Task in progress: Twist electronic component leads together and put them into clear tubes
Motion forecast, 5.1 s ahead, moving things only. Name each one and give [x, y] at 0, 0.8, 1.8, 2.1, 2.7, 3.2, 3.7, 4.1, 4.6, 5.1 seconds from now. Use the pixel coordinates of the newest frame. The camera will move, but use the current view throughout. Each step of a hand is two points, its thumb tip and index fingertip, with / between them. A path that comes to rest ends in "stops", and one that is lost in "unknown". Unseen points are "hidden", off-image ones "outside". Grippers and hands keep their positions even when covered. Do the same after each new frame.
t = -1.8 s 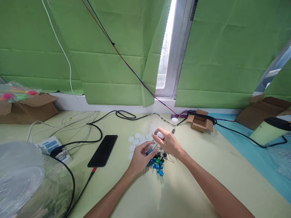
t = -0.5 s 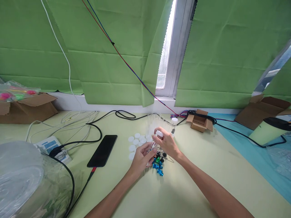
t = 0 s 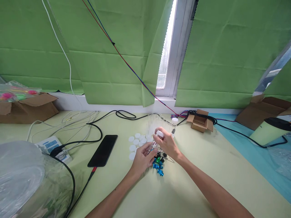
clear plastic tube: [154, 145] [155, 146] [155, 147] [155, 146] [154, 146] [150, 142] [155, 150] [172, 137] [176, 137] [175, 134]
white screw cap: [160, 134] [161, 135] [162, 136] [162, 136] [161, 135] [154, 131] [161, 138] [178, 128] [180, 129] [177, 126]
left hand: [158, 148]/[158, 145] [160, 150]/[160, 145] [159, 150]/[160, 146] [159, 150]/[160, 147] [159, 149]/[159, 147] [155, 146]/[155, 141] [161, 152]/[161, 145] [156, 149]/[156, 145] [157, 151]/[160, 151] [158, 152]/[160, 153]
right hand: [154, 135]/[156, 136] [155, 138]/[156, 138] [156, 137]/[159, 140] [156, 137]/[159, 140] [155, 136]/[156, 138] [153, 139]/[154, 126] [157, 145]/[159, 133] [171, 133]/[177, 125] [175, 133]/[179, 129] [173, 137]/[175, 132]

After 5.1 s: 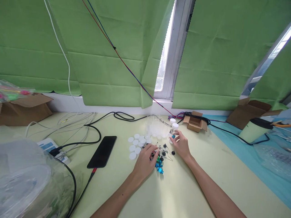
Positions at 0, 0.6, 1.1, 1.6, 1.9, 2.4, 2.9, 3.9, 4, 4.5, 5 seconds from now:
left hand: [158, 151]/[160, 151] [157, 151]/[160, 151] [157, 150]/[159, 152] [155, 149]/[157, 152] [155, 149]/[157, 152] [154, 149]/[157, 148] [154, 150]/[157, 149] [154, 150]/[157, 149] [154, 150]/[157, 150] [156, 156]/[158, 159] [154, 157]/[157, 158]
right hand: [171, 136]/[173, 132] [174, 136]/[180, 133] [163, 128]/[162, 123] [160, 126]/[161, 131] [160, 127]/[161, 133] [160, 134]/[159, 130] [161, 152]/[158, 154] [166, 152]/[157, 153] [165, 151]/[157, 152] [165, 148]/[156, 146] [163, 149]/[155, 148]

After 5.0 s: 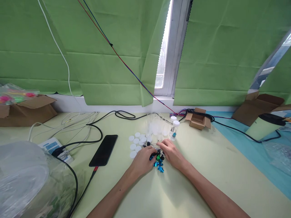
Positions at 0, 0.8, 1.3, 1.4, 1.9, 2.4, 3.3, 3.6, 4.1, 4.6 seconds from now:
left hand: [154, 155]/[158, 157] [153, 158]/[154, 158] [154, 158]/[155, 159] [154, 157]/[155, 158] [152, 143]/[151, 143] stops
right hand: [163, 147]/[156, 146] [162, 147]/[158, 142] [161, 147]/[157, 146] [161, 147]/[158, 146] [160, 149]/[157, 152] [160, 148]/[158, 151] [158, 149]/[156, 150] stops

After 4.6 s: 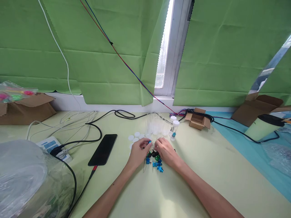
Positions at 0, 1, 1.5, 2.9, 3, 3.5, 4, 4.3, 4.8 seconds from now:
blue electronic component with wire leads: [150, 142] [150, 144] [150, 144] [153, 148] [153, 148] [154, 150] [152, 146] stops
left hand: [153, 143]/[152, 143] [152, 146]/[153, 144] [151, 146]/[154, 144] [153, 149]/[159, 147] [153, 150]/[160, 148] [155, 150]/[160, 149] [155, 147]/[156, 145] stops
right hand: [156, 147]/[156, 149] [160, 146]/[156, 146] [160, 147]/[154, 149] [161, 146]/[157, 147] [161, 146]/[157, 146] [162, 144]/[158, 144] [163, 145]/[158, 142] [163, 145]/[157, 142] [162, 146]/[157, 139]

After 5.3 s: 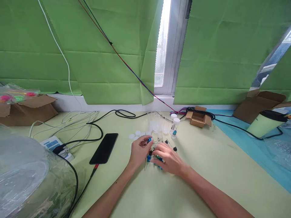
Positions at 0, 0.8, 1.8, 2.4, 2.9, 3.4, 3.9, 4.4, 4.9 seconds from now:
blue electronic component with wire leads: [150, 139] [151, 140] [151, 142] [152, 144] [155, 144] [158, 146] [159, 147] stops
left hand: [154, 140]/[152, 139] [155, 141]/[153, 139] [155, 143]/[153, 142] [158, 145]/[155, 143] [161, 145]/[159, 144] [163, 148]/[163, 146] [164, 149]/[164, 147] [164, 149]/[165, 149] [165, 149]/[165, 149]
right hand: [153, 159]/[153, 158] [157, 158]/[156, 160] [156, 153]/[155, 157] [160, 145]/[159, 150] [163, 144]/[162, 148] [162, 144]/[162, 149] [162, 144]/[162, 150] stops

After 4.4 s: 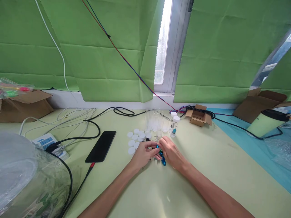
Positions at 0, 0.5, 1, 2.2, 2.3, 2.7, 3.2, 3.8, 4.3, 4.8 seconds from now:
left hand: [163, 148]/[164, 148] [164, 148]/[164, 148] [164, 148]/[164, 146] [162, 147]/[164, 145] [162, 147]/[164, 145] [160, 144]/[160, 144] [155, 139]/[154, 140] stops
right hand: [160, 143]/[160, 150] [160, 144]/[161, 151] [160, 144]/[162, 151] [161, 143]/[162, 150] [161, 143]/[162, 150] [164, 140]/[164, 148] [167, 137]/[164, 141] [167, 142]/[163, 144] stops

